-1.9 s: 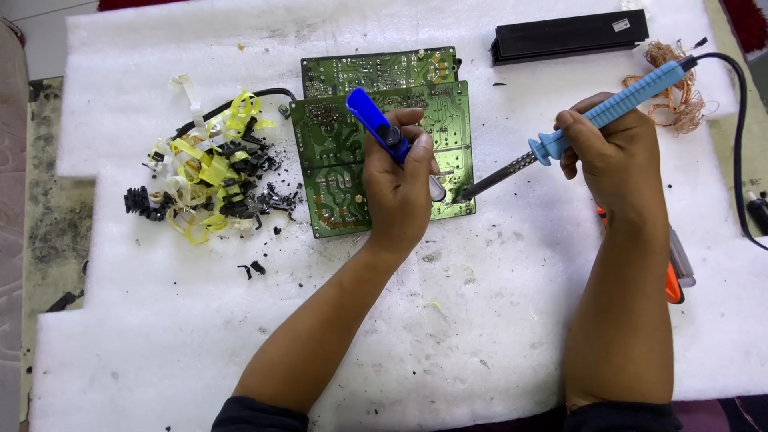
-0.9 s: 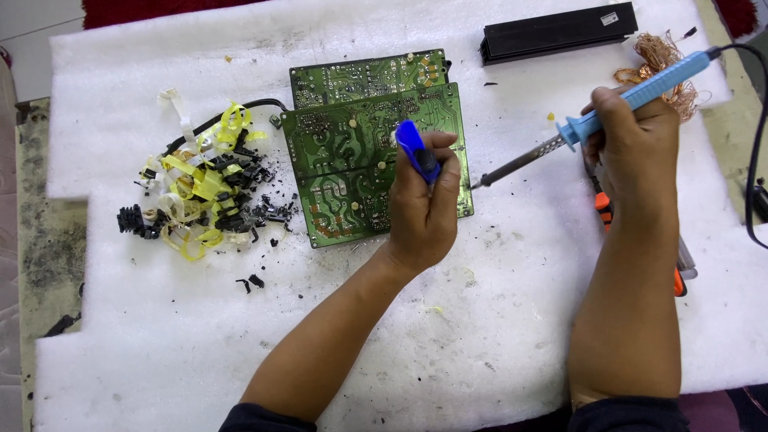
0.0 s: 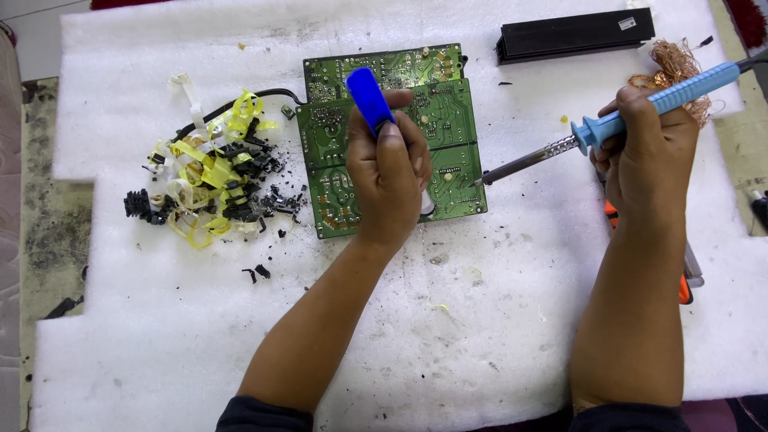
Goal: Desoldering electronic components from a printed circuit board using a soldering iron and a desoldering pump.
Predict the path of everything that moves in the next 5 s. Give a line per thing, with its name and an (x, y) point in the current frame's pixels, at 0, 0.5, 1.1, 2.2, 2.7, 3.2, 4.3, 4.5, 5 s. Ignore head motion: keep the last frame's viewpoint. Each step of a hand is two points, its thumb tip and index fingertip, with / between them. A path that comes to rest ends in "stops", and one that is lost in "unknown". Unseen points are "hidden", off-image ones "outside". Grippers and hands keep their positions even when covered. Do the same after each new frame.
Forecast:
light blue soldering iron: (605, 126) (638, 178) (599, 254) (579, 251) (572, 279) (528, 309) (527, 308) (509, 312) (526, 309)
blue desoldering pump: (388, 136) (396, 141) (398, 141) (407, 140) stops
left hand: (397, 127)/(409, 105) (412, 137)/(432, 137) (423, 137)/(430, 130) (433, 137)/(435, 132) (433, 139)/(435, 133) (434, 140)/(436, 134) (437, 140)/(438, 135) (434, 140)/(437, 134) (428, 138)/(434, 131)
right hand: (625, 90)/(606, 118) (634, 180)/(647, 164) (621, 250)/(622, 268) (602, 246)/(586, 242) (575, 276)/(573, 264) (512, 306)/(525, 299) (512, 307)/(520, 292) (490, 312)/(493, 297) (511, 309)/(517, 292)

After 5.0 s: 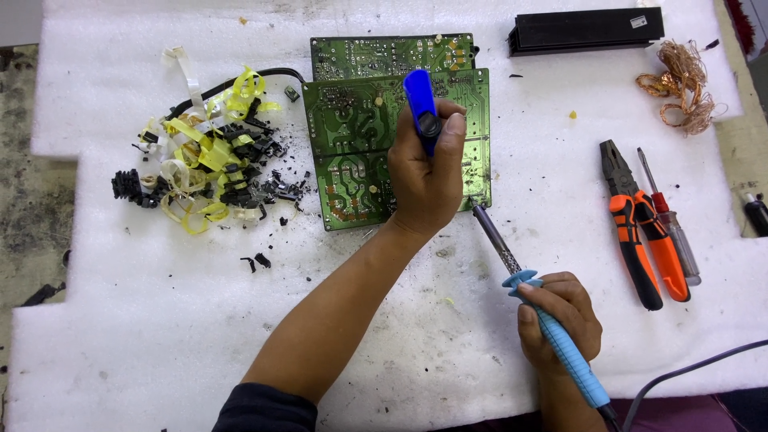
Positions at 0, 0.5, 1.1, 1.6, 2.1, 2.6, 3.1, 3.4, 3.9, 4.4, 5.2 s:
light blue soldering iron: (538, 304) (549, 297) (599, 297) (599, 278) (623, 257) (636, 140) (587, 128) (585, 126) (584, 127) (585, 126) (594, 125)
blue desoldering pump: (428, 126) (426, 124) (454, 133) (416, 134) (398, 109) (423, 115) (420, 110) (420, 110) (421, 110) (424, 111) (429, 120)
left hand: (453, 124)/(457, 118) (454, 120)/(445, 96) (486, 141)/(484, 115) (377, 129)/(447, 161) (405, 97)/(415, 64) (426, 110)/(456, 106) (425, 105)/(452, 102) (425, 106)/(452, 101) (427, 108)/(453, 102) (429, 108)/(457, 104) (449, 118)/(455, 97)
right hand: (523, 304)/(529, 287) (546, 296)/(542, 286) (606, 300)/(604, 286) (613, 287)/(612, 270) (663, 260)/(632, 251) (669, 94)/(640, 128) (603, 91)/(586, 118) (602, 91)/(583, 116) (601, 90)/(580, 117) (595, 92)/(581, 117) (590, 104)/(580, 123)

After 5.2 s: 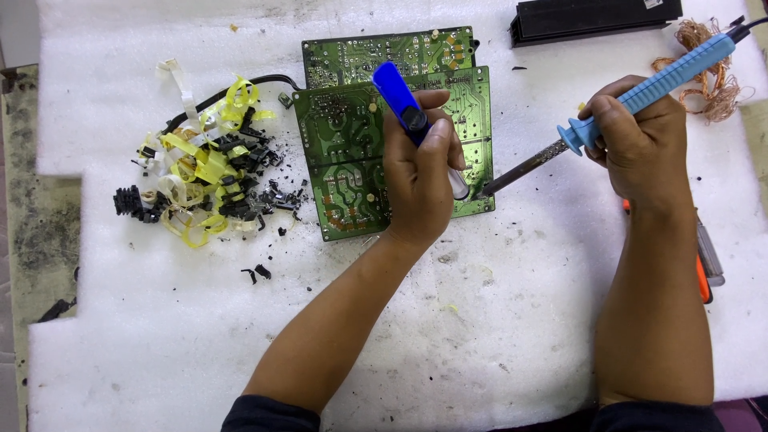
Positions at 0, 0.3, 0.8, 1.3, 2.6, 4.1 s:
blue desoldering pump: (418, 128) (421, 130) (428, 129) (432, 132) (414, 127) (442, 148)
left hand: (439, 126)/(445, 103) (443, 128)/(444, 104) (456, 136)/(449, 103) (461, 139)/(456, 105) (428, 124)/(428, 96) (465, 146)/(478, 137)
right hand: (597, 98)/(586, 119) (596, 107)/(587, 123) (599, 112)/(589, 125) (598, 108)/(592, 123) (627, 95)/(607, 120) (612, 101)/(598, 122)

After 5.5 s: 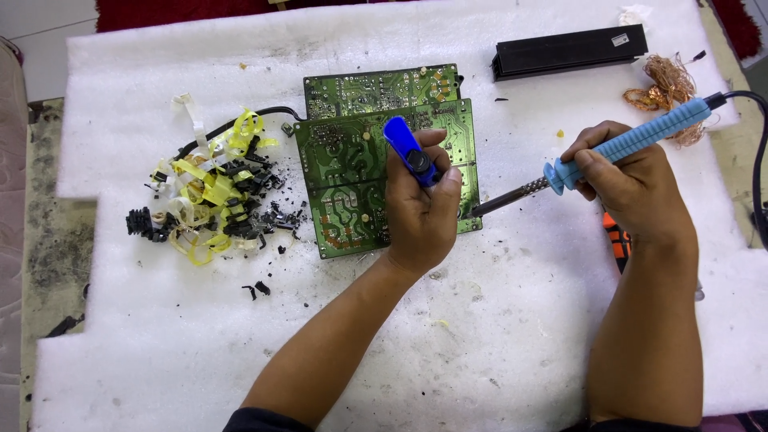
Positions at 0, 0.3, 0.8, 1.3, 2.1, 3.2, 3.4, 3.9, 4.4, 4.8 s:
light blue soldering iron: (587, 162) (586, 165) (585, 160) (585, 163) (610, 148) (627, 192) (620, 271) (572, 310) (560, 305) (556, 310)
blue desoldering pump: (420, 166) (423, 167) (423, 165) (428, 169) (382, 165) (408, 166) (398, 160) (394, 156) (399, 158) (401, 159)
left hand: (451, 172)/(441, 139) (452, 174)/(443, 140) (453, 174)/(443, 140) (456, 176)/(450, 144) (368, 141)/(410, 183) (430, 164)/(440, 165) (418, 159)/(430, 156) (417, 157)/(425, 152) (422, 157)/(427, 152) (424, 158)/(428, 151)
right hand: (577, 151)/(569, 159) (571, 160)/(563, 165) (581, 149)/(571, 157) (587, 149)/(577, 155) (635, 116)/(609, 140) (648, 183)/(635, 177) (631, 268)/(622, 259) (585, 313)/(579, 299) (571, 305)/(565, 291) (559, 308)/(555, 294)

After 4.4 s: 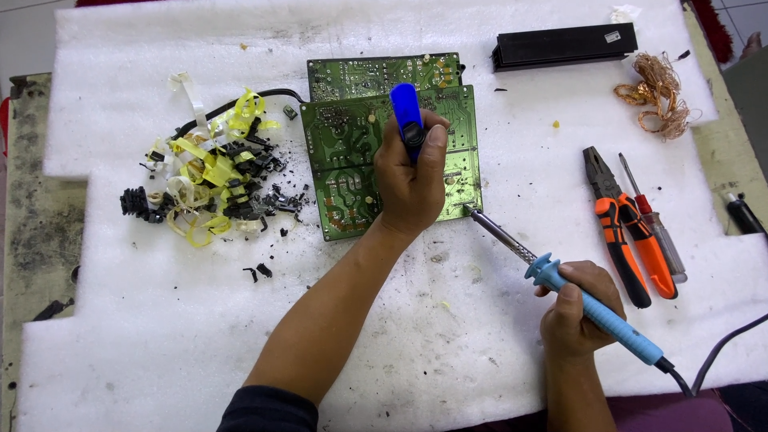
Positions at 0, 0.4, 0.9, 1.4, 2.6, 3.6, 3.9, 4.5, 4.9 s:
light blue soldering iron: (560, 283) (557, 288) (538, 298) (541, 296) (556, 284) (552, 290) stops
right hand: (571, 282)/(565, 270) (561, 285)/(556, 272) (533, 298)/(536, 286) (535, 294)/(545, 277) (561, 279)/(569, 276) (557, 286)/(557, 278) stops

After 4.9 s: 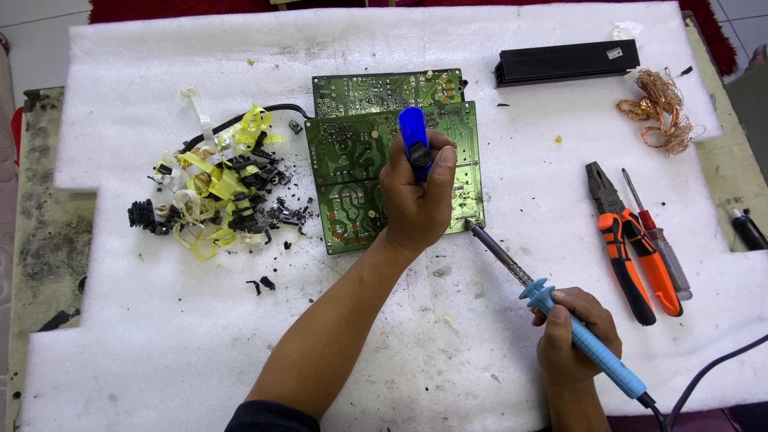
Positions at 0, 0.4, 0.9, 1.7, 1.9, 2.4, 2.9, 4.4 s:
light blue soldering iron: (552, 307) (551, 307) (539, 314) (552, 307) (555, 304) (549, 307) (545, 312) (611, 270)
blue desoldering pump: (419, 155) (421, 156) (426, 158) (430, 160) (430, 160) (431, 161) (431, 161) (390, 143)
left hand: (446, 154)/(446, 149) (446, 152)/(448, 148) (454, 157)/(448, 135) (456, 160)/(451, 137) (455, 160)/(450, 136) (456, 162)/(453, 137) (456, 161)/(452, 138) (401, 139)/(398, 98)
right hand: (559, 304)/(557, 295) (553, 301)/(557, 294) (537, 309)/(543, 309) (550, 298)/(556, 298) (555, 298)/(560, 293) (545, 302)/(552, 295) (534, 306)/(546, 301) (642, 284)/(628, 267)

